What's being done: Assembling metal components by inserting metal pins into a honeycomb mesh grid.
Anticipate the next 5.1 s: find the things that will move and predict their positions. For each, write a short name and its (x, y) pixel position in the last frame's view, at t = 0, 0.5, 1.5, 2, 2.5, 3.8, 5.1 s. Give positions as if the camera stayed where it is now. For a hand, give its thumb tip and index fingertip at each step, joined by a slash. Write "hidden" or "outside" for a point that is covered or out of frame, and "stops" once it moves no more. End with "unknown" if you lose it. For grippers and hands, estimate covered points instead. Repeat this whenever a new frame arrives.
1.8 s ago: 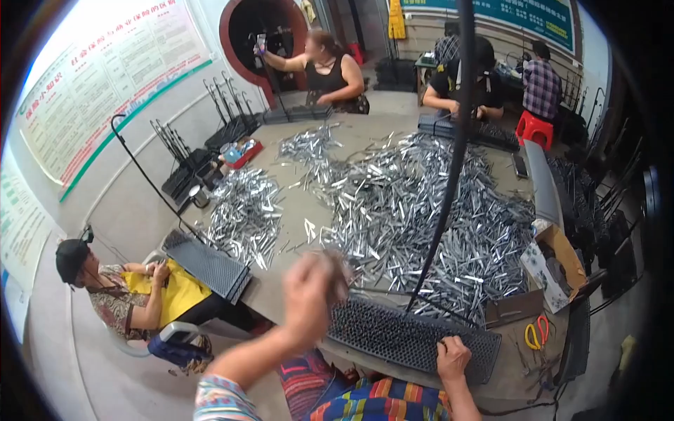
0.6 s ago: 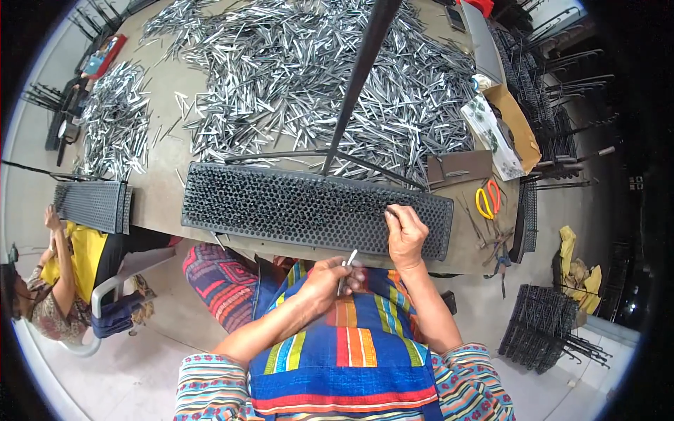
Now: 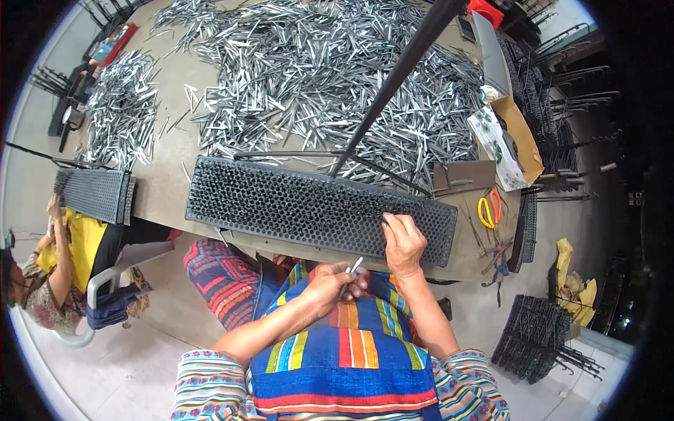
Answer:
small bunch of metal pins: (352, 274) (358, 272) (375, 263) (375, 260) (374, 259) (398, 258) hidden
left hand: (355, 274)/(364, 273) (361, 271)/(370, 269) (380, 262)/(384, 255) (378, 260)/(383, 257) (376, 259)/(379, 254) (396, 259)/(399, 263) (389, 254)/(394, 253)
right hand: (388, 225)/(388, 216) (392, 223)/(390, 215) (407, 218)/(409, 218) (400, 221)/(401, 216) (399, 222)/(399, 214) (404, 238)/(403, 238) (430, 210)/(434, 205)

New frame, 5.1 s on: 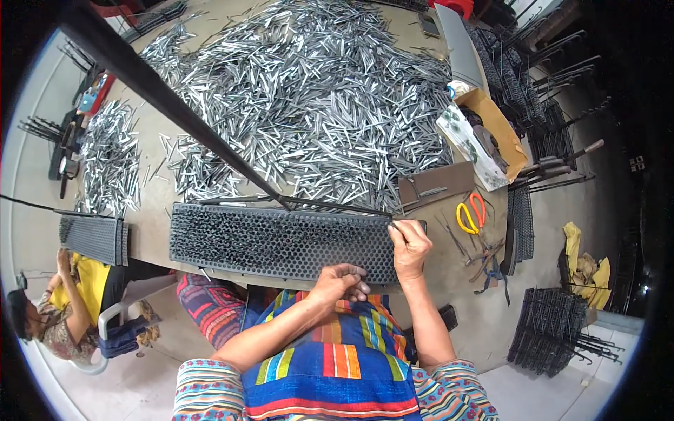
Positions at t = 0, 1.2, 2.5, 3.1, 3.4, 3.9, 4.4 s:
left hand: (357, 276)/(364, 275) (305, 129)/(327, 106) (339, 116)/(328, 93) (336, 119)/(318, 114) (341, 110)/(317, 112) (347, 113)/(323, 117) (333, 114)/(325, 122)
right hand: (394, 228)/(397, 223) (392, 244)/(397, 232) (392, 249)/(397, 238) (367, 133)/(371, 121) (356, 124)/(363, 117) (348, 129)/(351, 121) (324, 140)/(330, 126)

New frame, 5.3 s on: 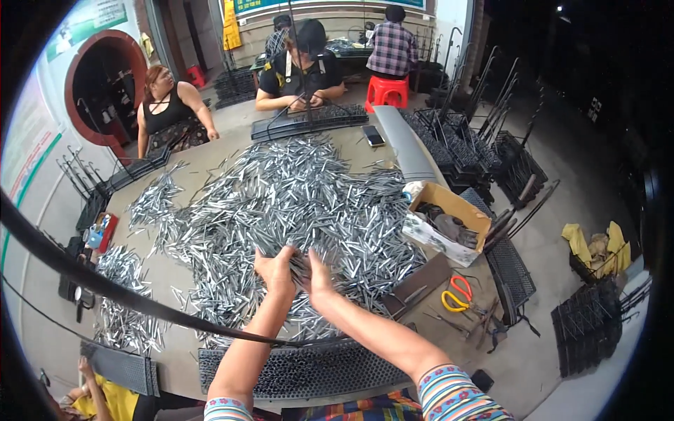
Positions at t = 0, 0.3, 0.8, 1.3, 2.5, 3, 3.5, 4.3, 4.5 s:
large bundle of metal pins: (292, 257) (282, 246) (277, 259) (274, 257) (309, 284) (236, 294) (193, 335) (187, 375) (186, 374)
left hand: (285, 247)/(272, 242) (291, 251)/(279, 244) (285, 257)/(274, 249) (279, 257)/(275, 254) (315, 298)/(314, 289) (245, 276)/(244, 276) (192, 329)/(191, 326) (193, 369)/(186, 369) (192, 370)/(185, 368)
right hand: (307, 249)/(296, 259) (299, 248)/(289, 260) (302, 246)/(285, 258) (292, 253)/(286, 258) (331, 246)/(325, 251) (348, 312)/(352, 303) (353, 398)/(350, 395) (327, 410)/(324, 408) (325, 410)/(322, 409)

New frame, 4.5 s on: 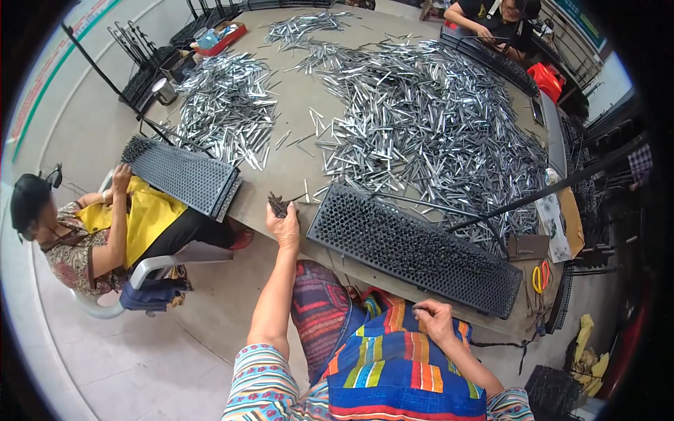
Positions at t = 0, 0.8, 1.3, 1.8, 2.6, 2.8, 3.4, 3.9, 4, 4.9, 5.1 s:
large bundle of metal pins: (279, 206) (439, 295) (434, 345) (429, 325) (434, 326) (437, 325) (435, 321) (428, 317) (426, 317) (423, 308) (428, 308)
left hand: (291, 204)/(282, 198) (451, 302)/(448, 285) (435, 358)/(442, 345) (440, 332)/(439, 328) (446, 333)/(446, 329) (447, 331)/(448, 330) (445, 328)/(447, 325) (436, 327)/(437, 322) (434, 327)/(435, 322) (433, 314)/(433, 307) (437, 316)/(438, 309)
right hand: (420, 312)/(416, 310) (464, 286)/(443, 286) (444, 318)/(429, 309) (443, 327)/(439, 324) (451, 322)/(451, 320) (450, 324)/(451, 322) (449, 321)/(450, 321) (470, 280)/(471, 278) (465, 273)/(466, 270) (453, 274)/(454, 272) (443, 301)/(442, 303)

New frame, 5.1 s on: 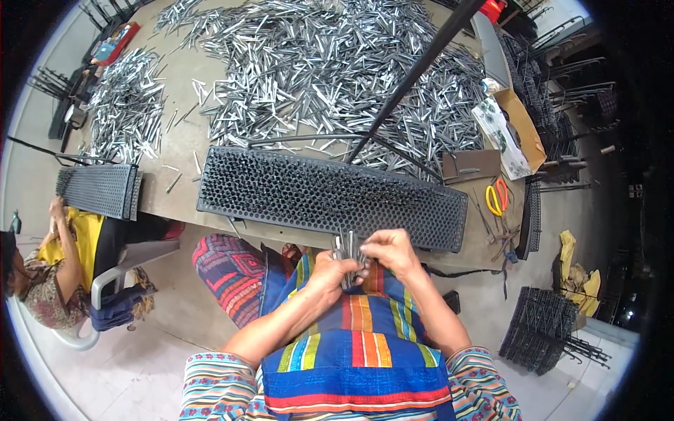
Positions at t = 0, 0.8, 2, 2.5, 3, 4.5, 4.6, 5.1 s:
large bundle of metal pins: (349, 256) (346, 251) (355, 253) (357, 250) (354, 249) (363, 250) (364, 247) (365, 240)
left hand: (362, 264)/(362, 255) (359, 256)/(359, 252) (369, 262)/(369, 255) (370, 259)/(371, 251) (370, 255)/(370, 250) (372, 260)/(374, 254) (372, 256)/(373, 251) (377, 246)/(375, 245)
right hand: (365, 244)/(366, 246) (388, 221)/(390, 220) (379, 202)/(381, 199) (373, 246)/(374, 248) (380, 245)/(382, 242) (393, 203)/(394, 197) (392, 205)/(392, 200) (388, 209)/(389, 206)

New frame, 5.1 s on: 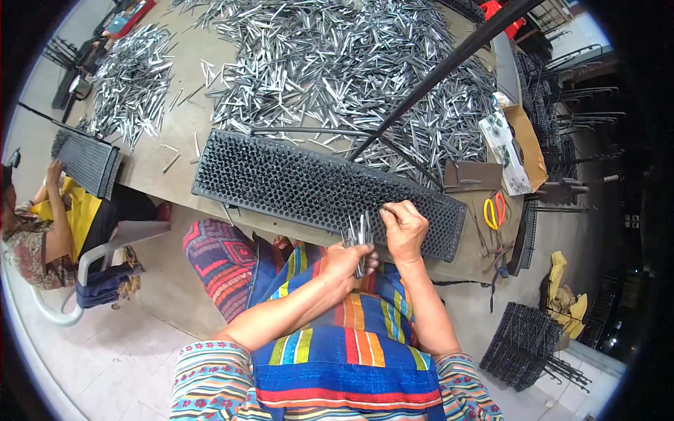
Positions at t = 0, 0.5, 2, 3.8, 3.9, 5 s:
large bundle of metal pins: (359, 240) (351, 247) (339, 251) (342, 255) (341, 255) (353, 244)
left hand: (371, 247)/(369, 245) (362, 256)/(362, 254) (351, 260)/(352, 255) (352, 263)/(353, 256) (352, 263)/(353, 256) (365, 255)/(364, 249)
right hand: (386, 212)/(388, 208) (387, 210)/(388, 205) (379, 206)/(380, 204) (374, 250)/(369, 244) (375, 248)/(372, 242) (394, 215)/(400, 208)

